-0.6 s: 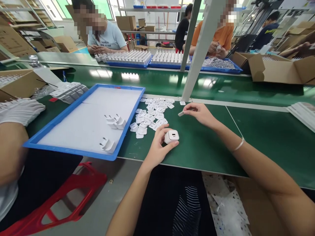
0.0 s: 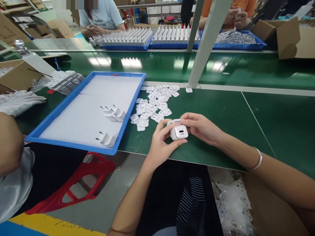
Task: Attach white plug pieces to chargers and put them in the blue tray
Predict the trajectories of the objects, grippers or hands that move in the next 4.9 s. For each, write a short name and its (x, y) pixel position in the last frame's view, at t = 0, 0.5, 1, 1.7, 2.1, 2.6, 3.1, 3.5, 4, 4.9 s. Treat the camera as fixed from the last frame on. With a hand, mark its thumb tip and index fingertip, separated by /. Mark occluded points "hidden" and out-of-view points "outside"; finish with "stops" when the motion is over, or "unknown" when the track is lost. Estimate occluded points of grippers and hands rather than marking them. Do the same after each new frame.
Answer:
white charger: (179, 132) (175, 130) (175, 131) (176, 131) (176, 131) (176, 131) (177, 133) (176, 132) (178, 132) (111, 125)
white square faceplate: (177, 121) (182, 129) (180, 130) (180, 130) (180, 131) (179, 131) (180, 134) (179, 133) (180, 133) hidden
left hand: (187, 142)/(184, 126) (185, 138)/(180, 123) (185, 137)/(181, 123) (186, 138)/(182, 124) (187, 139)/(182, 124) (187, 141)/(182, 125) (188, 143)/(182, 126) (188, 143)/(182, 126) (188, 142)/(183, 126) (124, 124)/(119, 118)
right hand: (180, 121)/(183, 124) (185, 125)/(189, 127) (181, 126)/(186, 129) (178, 128)/(188, 130) (178, 128)/(187, 130) (179, 128)/(189, 128) (182, 123)/(186, 130) (181, 125)/(186, 130) (178, 134)/(188, 134) (184, 116)/(184, 122)

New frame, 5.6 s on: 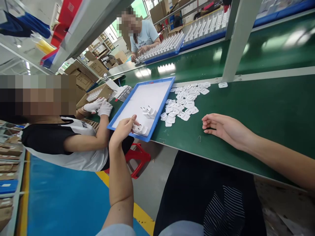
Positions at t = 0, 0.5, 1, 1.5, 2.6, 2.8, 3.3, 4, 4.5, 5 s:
white charger: hidden hidden outside (189, 130) (184, 129) (185, 130) (186, 131) (188, 132) (188, 132) (181, 136)
white square faceplate: hidden hidden hidden hidden (195, 127) (192, 131) (192, 133) (192, 135) (193, 135) (182, 138)
right hand: (206, 115)/(205, 120) (208, 112)/(208, 116) outside (189, 128)/(186, 117) (198, 124)/(210, 132) (194, 129)/(205, 136) (193, 129)/(207, 137) (194, 134)/(211, 140) (195, 135)/(209, 140) (198, 118)/(201, 140)

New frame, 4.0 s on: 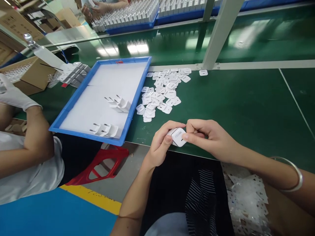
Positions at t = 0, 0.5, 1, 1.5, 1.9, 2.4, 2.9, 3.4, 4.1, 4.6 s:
white charger: (176, 136) (177, 137) (166, 142) (164, 135) (109, 99) (118, 119) (113, 121) stops
white square faceplate: (179, 137) (180, 137) (167, 142) (164, 135) hidden hidden hidden hidden hidden hidden
left hand: (170, 137)/(185, 127) (171, 139)/(186, 130) (168, 136)/(177, 143) (171, 135)/(173, 132) (124, 106)/(108, 93) (130, 121)/(124, 124) (167, 112)/(162, 108) (181, 115)/(176, 105) (188, 114)/(182, 97) (191, 123)/(178, 105)
right hand: (181, 136)/(201, 142) (181, 137)/(198, 142) (185, 116)/(188, 141) (185, 114)/(187, 136) (184, 116)/(187, 135) (178, 127)/(184, 140) (183, 113)/(186, 126) (199, 83)/(195, 97) (209, 85)/(216, 76) (208, 92)/(213, 86)

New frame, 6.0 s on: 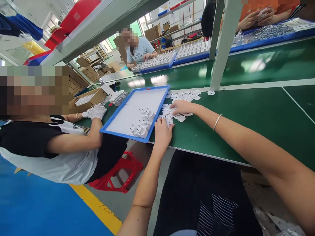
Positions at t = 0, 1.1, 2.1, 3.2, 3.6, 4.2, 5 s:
left hand: (172, 124)/(167, 119) (167, 125)/(165, 118) (168, 126)/(165, 116) (173, 123)/(166, 115) (171, 122)/(166, 114) (175, 119)/(169, 110) (178, 115)/(169, 105)
right hand: (172, 114)/(170, 109) (171, 115)/(170, 111) (171, 123)/(167, 118) (169, 120)/(165, 114) (170, 119)/(165, 116) (173, 108)/(172, 109) (217, 42)/(213, 44)

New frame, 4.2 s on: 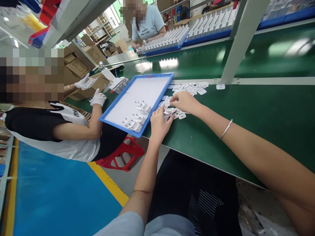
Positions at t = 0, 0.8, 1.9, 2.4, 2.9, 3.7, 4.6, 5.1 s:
white square faceplate: hidden hidden (185, 107) (190, 107) (208, 119) (201, 126) (202, 129) (202, 130)
left hand: (172, 116)/(166, 105) (175, 112)/(168, 99) (196, 130)/(200, 124) (194, 132)/(195, 125) (198, 131)/(198, 121) (203, 136)/(203, 126) (204, 140)/(205, 127) (205, 140)/(205, 126)
right hand: (171, 104)/(170, 105) (234, 20)/(227, 23) (189, 99)/(190, 106) (189, 106)/(196, 106) (209, 119)/(210, 118) (202, 126)/(206, 125) stops

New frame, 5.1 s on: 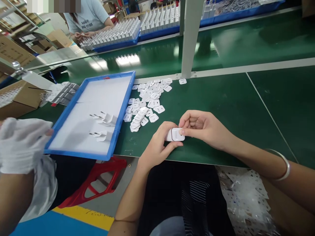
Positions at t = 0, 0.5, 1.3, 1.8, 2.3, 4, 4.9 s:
white charger: (174, 134) (174, 135) (169, 142) (163, 143) (166, 141) hidden (95, 152)
white square faceplate: (178, 134) (177, 136) (169, 142) (164, 144) (167, 141) hidden hidden
white charger: hidden hidden hidden hidden hidden (281, 101) (145, 139)
left hand: (183, 144)/(180, 130) (184, 145)/(180, 130) (179, 146)/(178, 136) (174, 142)/(172, 140) (165, 137)/(172, 139) (114, 144)/(103, 130) (152, 143)/(149, 128)
right hand: (176, 134)/(182, 130) (180, 132)/(181, 133) (184, 117)/(183, 120) (180, 120)/(181, 124) (177, 123)/(178, 127) (279, 104)/(294, 91) (165, 113)/(165, 109)

